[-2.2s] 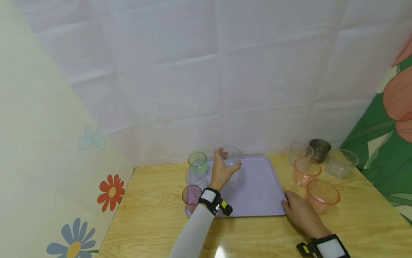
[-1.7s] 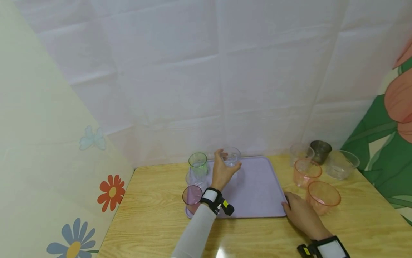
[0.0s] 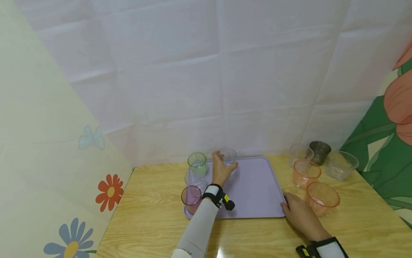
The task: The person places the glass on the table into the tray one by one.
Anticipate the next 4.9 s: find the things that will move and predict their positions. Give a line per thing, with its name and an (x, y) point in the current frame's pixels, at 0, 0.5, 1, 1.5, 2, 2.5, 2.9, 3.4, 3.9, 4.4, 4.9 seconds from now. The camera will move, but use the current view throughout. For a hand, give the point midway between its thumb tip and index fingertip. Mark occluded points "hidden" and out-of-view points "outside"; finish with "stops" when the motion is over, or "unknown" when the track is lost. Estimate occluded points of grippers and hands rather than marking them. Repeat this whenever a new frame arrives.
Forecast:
left hand: (237, 157) (236, 157) (236, 156) (235, 155) (235, 157) (235, 161) (236, 166) (239, 170) (244, 177) (246, 185) (248, 193)

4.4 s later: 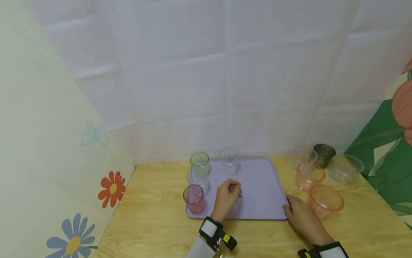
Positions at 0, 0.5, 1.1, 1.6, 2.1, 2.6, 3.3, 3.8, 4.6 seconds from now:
left hand: (249, 186) (250, 193) (244, 206) (233, 213) (219, 216) (213, 219) (192, 211) (193, 206) (195, 204)

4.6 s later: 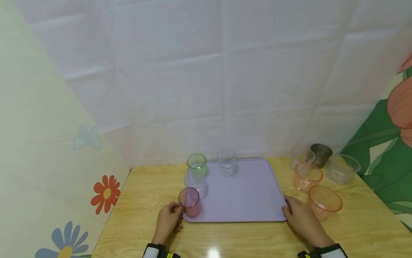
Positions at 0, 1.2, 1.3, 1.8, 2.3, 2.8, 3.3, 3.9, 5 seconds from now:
right hand: (292, 203) (292, 203) (292, 202) (292, 199) (296, 191) (305, 190) (317, 190) (327, 192) (334, 193)

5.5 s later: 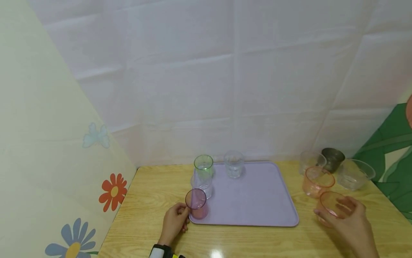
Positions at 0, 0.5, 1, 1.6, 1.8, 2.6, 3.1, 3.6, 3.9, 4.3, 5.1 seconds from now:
light pink glass: (335, 209) (335, 209) (334, 209) (328, 207) (327, 207) (319, 207) (314, 207) (314, 206) (313, 205) (307, 204) (299, 202)
right hand: (344, 203) (344, 204) (343, 204) (337, 203) (335, 202) (325, 202) (320, 203) (319, 201) (318, 200) (312, 199) (302, 198)

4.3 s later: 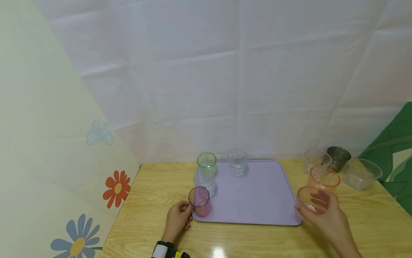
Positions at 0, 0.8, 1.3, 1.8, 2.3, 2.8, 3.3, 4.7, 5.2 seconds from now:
light pink glass: (312, 204) (303, 202) (301, 200) (295, 197) (289, 195) (284, 193) (279, 192) (268, 189) (263, 188)
right hand: (317, 198) (306, 197) (305, 195) (300, 193) (294, 190) (289, 188) (284, 187) (273, 185) (268, 184)

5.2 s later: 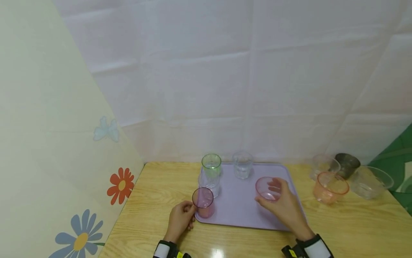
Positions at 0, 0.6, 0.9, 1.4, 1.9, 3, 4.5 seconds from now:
light pink glass: (268, 192) (261, 190) (259, 189) (258, 190) (254, 189) (248, 186) (245, 184)
right hand: (274, 188) (267, 187) (265, 187) (263, 187) (260, 186) (253, 184) (251, 183)

